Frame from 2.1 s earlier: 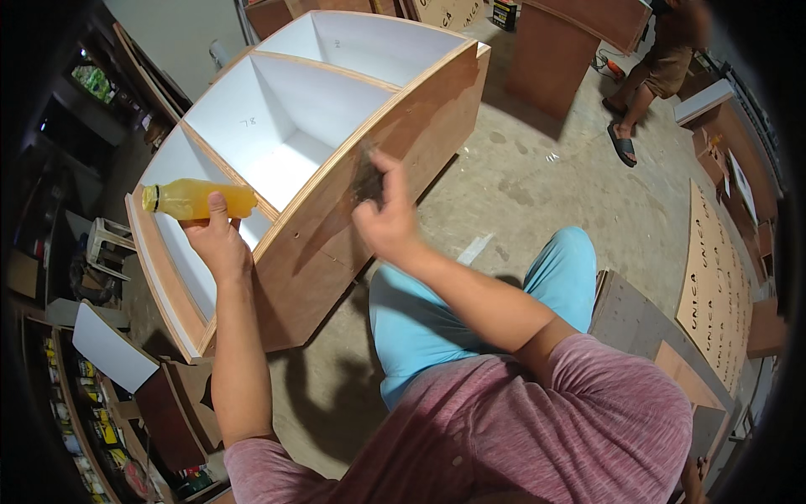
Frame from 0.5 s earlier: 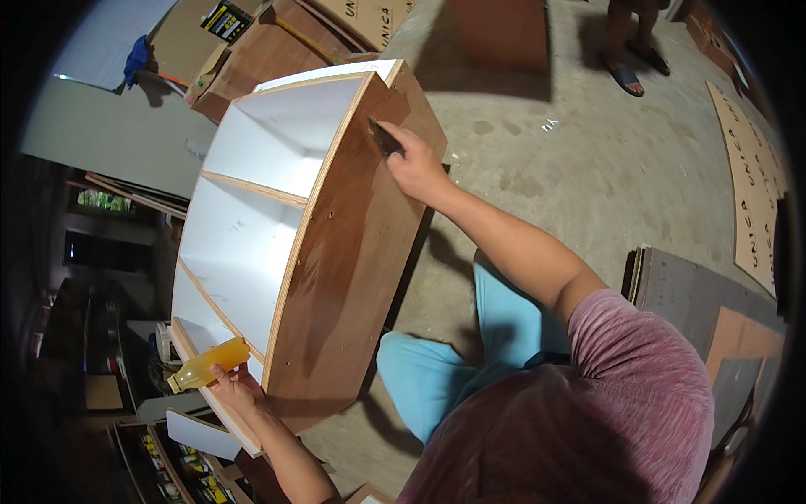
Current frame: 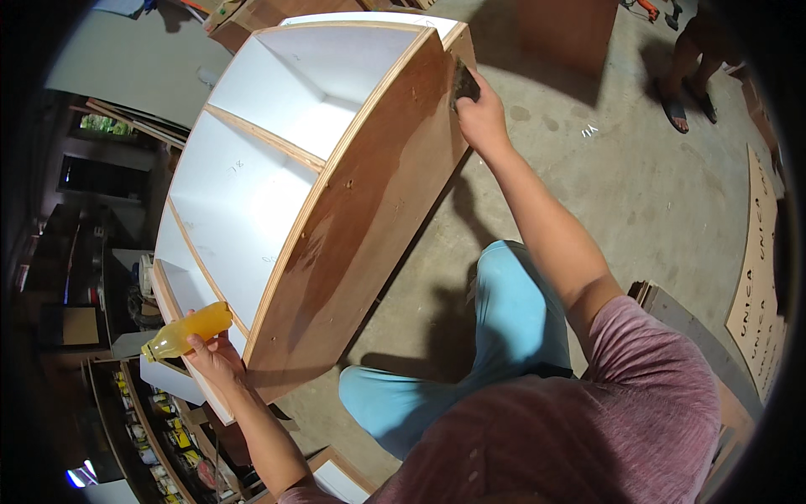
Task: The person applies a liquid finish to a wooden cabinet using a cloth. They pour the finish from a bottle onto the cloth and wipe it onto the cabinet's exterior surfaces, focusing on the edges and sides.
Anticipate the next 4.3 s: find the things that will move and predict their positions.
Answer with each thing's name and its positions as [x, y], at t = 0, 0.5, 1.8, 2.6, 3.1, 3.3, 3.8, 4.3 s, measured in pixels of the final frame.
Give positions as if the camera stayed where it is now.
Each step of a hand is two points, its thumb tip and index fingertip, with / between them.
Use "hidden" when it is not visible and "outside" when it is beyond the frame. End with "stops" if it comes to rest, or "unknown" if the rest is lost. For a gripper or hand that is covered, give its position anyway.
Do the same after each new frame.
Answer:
plastic bottle of yellow liquid: [189, 331] [190, 314] [224, 302] [286, 268] [289, 254] [289, 249] [288, 249] [279, 230]
flat dark metal scraper: [463, 86] [383, 153] [351, 308] [358, 283] [364, 285] [366, 280] [375, 278] [379, 233]
left hand: [189, 340]/[181, 322] [193, 312]/[184, 301] [253, 333]/[221, 290] [259, 286]/[264, 250] [266, 274]/[269, 237] [270, 274]/[271, 232] [274, 277]/[268, 231] [287, 265]/[265, 216]
right hand: [457, 103]/[455, 73] [386, 170]/[379, 129] [359, 317]/[345, 280] [366, 289]/[349, 256] [371, 289]/[351, 263] [375, 287]/[353, 258] [385, 286]/[367, 257] [403, 242]/[380, 210]

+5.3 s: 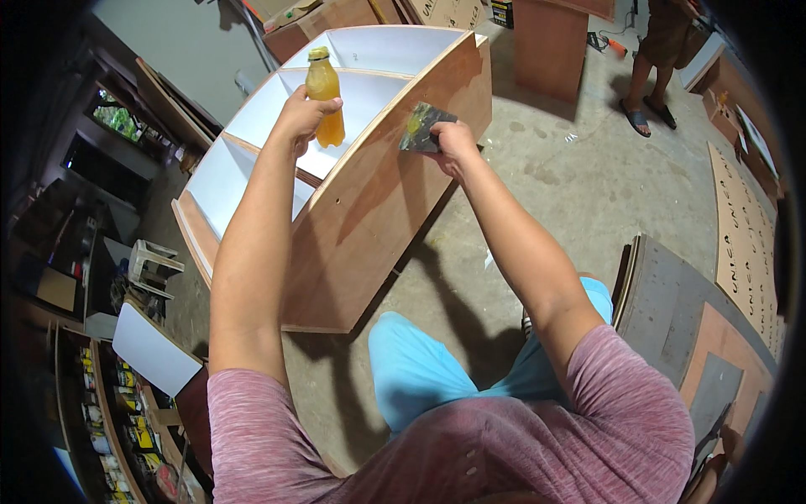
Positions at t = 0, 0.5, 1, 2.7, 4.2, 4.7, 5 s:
plastic bottle of yellow liquid: [325, 98] [277, 111] [264, 153] [264, 157] [202, 243] [205, 241] [198, 245]
flat dark metal scraper: [426, 130] [439, 102] [431, 128] [372, 167] [315, 273] [369, 186] [329, 269]
left hand: [342, 100]/[326, 90] [292, 109]/[279, 98] [273, 153]/[264, 137] [276, 154]/[261, 142] [213, 245]/[200, 228] [213, 243]/[206, 228] [205, 246]/[201, 234]
right hand: [432, 128]/[425, 120] [438, 113]/[439, 94] [431, 133]/[429, 112] [370, 184]/[375, 150] [330, 285]/[315, 246] [368, 208]/[370, 173] [340, 275]/[331, 237]

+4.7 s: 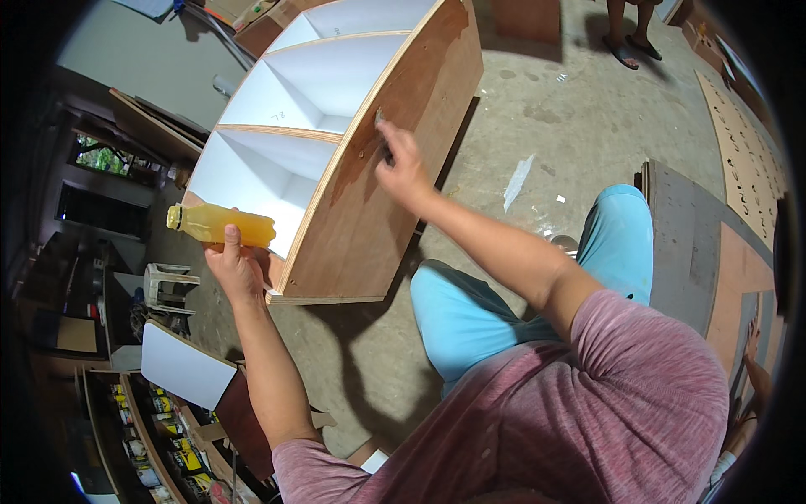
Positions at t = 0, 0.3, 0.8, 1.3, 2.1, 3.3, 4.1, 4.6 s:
plastic bottle of yellow liquid: [222, 226] [215, 232] [217, 229] [219, 227] [219, 230] [216, 253] [101, 219] [34, 215]
flat dark metal scraper: [384, 139] [359, 226] [337, 204] [381, 142] [349, 229] [370, 180] [101, 173] [24, 286]
left hand: [231, 225]/[220, 213] [222, 230]/[215, 220] [227, 227]/[219, 218] [224, 225]/[220, 215] [223, 226]/[219, 220] [226, 251]/[211, 247] [105, 253]/[100, 181] [42, 233]/[33, 167]
right hand: [386, 161]/[383, 125] [371, 231]/[356, 192] [356, 217]/[341, 184] [388, 163]/[384, 127] [378, 234]/[355, 207] [396, 189]/[376, 161] [62, 180]/[136, 139] unknown

